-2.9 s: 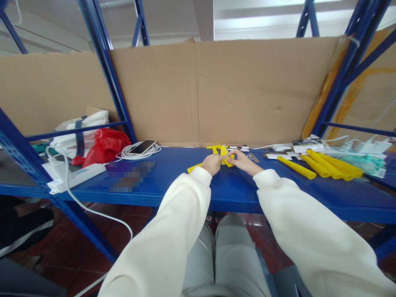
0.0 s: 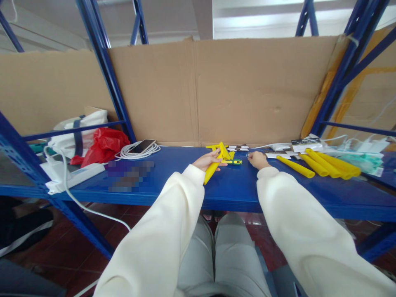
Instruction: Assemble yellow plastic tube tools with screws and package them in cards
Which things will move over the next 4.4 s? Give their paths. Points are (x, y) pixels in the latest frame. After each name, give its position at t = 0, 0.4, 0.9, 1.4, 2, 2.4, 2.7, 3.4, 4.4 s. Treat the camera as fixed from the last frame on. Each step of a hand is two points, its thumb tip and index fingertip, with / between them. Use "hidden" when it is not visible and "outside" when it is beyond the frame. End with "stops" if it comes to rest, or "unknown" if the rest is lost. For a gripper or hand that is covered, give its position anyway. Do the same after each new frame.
green and yellow screwdriver: (231, 163) (231, 163) (231, 163) (231, 163) (231, 163) (231, 163) (231, 163) (230, 161) (242, 146)
small metal screw: (247, 156) (245, 156) (228, 150) (227, 151) (228, 150) hidden hidden hidden hidden
left hand: (224, 161)/(222, 144) (224, 161)/(223, 146) (225, 163)/(227, 147) (226, 164)/(228, 147) (225, 162)/(228, 146) (226, 161)/(227, 145) (225, 160)/(226, 144) (217, 150)/(211, 137) (215, 154)/(211, 144)
right hand: (249, 159)/(246, 160) (246, 158)/(242, 157) (226, 151)/(231, 150) (225, 150)/(229, 151) (226, 148)/(229, 150) (228, 146)/(231, 145) (227, 145)/(228, 147) (231, 165)/(234, 159) (249, 134)/(250, 141)

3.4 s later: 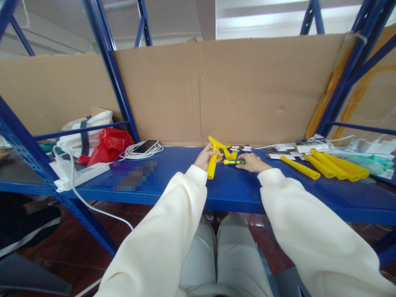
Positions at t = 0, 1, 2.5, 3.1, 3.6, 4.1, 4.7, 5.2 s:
green and yellow screwdriver: (233, 162) (245, 146) (247, 144) (247, 144) (244, 142) (242, 144) stops
left hand: (220, 150)/(214, 137) (218, 155)/(214, 144) (224, 160)/(223, 147) (225, 160)/(223, 147) (223, 160)/(222, 148) (222, 160)/(220, 148) stops
right hand: (234, 165)/(236, 160) (253, 134)/(254, 141) (257, 131)/(259, 140) (256, 131)/(259, 141) (257, 127)/(255, 139) (252, 132)/(255, 139) (250, 132)/(253, 140) (252, 132)/(251, 139)

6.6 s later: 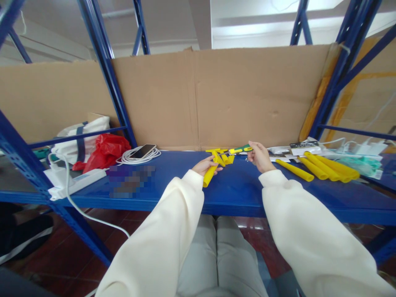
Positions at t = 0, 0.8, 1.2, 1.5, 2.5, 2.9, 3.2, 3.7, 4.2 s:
yellow T-shaped plastic tool: (212, 169) (211, 169) (211, 169) (212, 169) (212, 169) (212, 169) (212, 169) (212, 169) (200, 156)
left hand: (219, 165)/(218, 154) (219, 164)/(219, 152) (219, 164)/(218, 153) (220, 164)/(218, 153) (220, 164)/(219, 153) (219, 164)/(219, 153) (220, 164)/(220, 154) (219, 165)/(219, 153) (205, 156)/(206, 142)

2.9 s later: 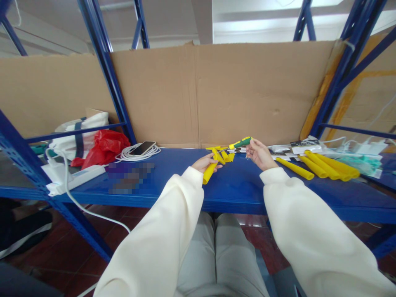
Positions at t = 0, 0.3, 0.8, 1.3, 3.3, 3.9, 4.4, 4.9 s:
yellow T-shaped plastic tool: (212, 167) (212, 167) (211, 167) (200, 153) (202, 162) stops
green and yellow screwdriver: (237, 145) (237, 146) (237, 149) (243, 149) (234, 165) stops
black and white packaging card: hidden hidden hidden hidden (237, 151) (236, 137) (220, 143) (217, 145)
left hand: (219, 162)/(219, 151) (219, 162)/(220, 151) (218, 163)/(218, 151) (205, 153)/(206, 140) (190, 153)/(192, 147) (192, 151)/(193, 148) (205, 141)/(205, 139) (213, 150)/(211, 144)
right hand: (246, 136)/(248, 141) (247, 136)/(251, 144) (245, 136)/(249, 145) (251, 138)/(253, 145) (239, 150)/(241, 149) (240, 141)/(245, 141) (227, 145)/(232, 141) (225, 148)/(228, 143)

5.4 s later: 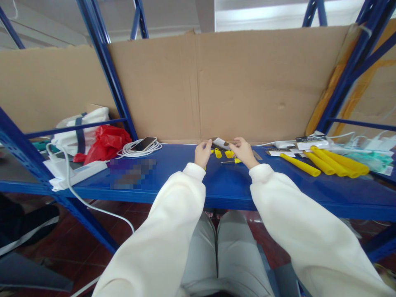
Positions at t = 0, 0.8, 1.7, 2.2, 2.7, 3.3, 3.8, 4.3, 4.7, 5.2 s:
yellow T-shaped plastic tool: (207, 157) (207, 157) (207, 157) (204, 158) (200, 154) (200, 153) (198, 153) (199, 152) stops
black and white packaging card: (220, 144) (218, 140) (217, 138) (220, 138) (223, 136) (226, 138) (220, 143) (220, 140) (211, 150) (208, 151)
left hand: (210, 139)/(212, 146) (213, 142)/(213, 149) (208, 140)/(208, 145) (209, 157)/(205, 152) (203, 152)/(202, 146) (199, 146)/(198, 145) (196, 146)/(195, 144) (196, 146)/(193, 145) (201, 145)/(201, 143) (201, 140)/(205, 141)
right hand: (228, 144)/(231, 140) (226, 144)/(229, 139) (225, 141)/(226, 146) (226, 144)/(226, 148) (228, 140)/(229, 144) (234, 138)/(234, 141) (230, 138)/(234, 142) (229, 137)/(232, 141) (222, 146)/(223, 147) (219, 150)/(220, 151)

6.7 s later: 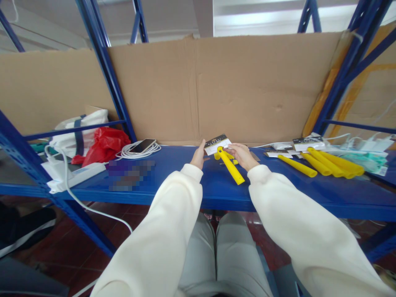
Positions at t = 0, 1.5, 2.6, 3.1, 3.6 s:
yellow T-shaped plastic tool: (228, 163) (231, 165) (283, 156) (289, 162) (289, 161)
black and white packaging card: (217, 145) (214, 150) (273, 139) (279, 151) (279, 152)
left hand: (206, 139)/(211, 144) (212, 154)/(207, 147) (208, 152)/(204, 146) (208, 154)/(206, 147) (209, 156)/(211, 151)
right hand: (225, 145)/(228, 144) (218, 160)/(222, 152) (273, 151)/(267, 146) (290, 157)/(282, 156) (287, 153)/(283, 153)

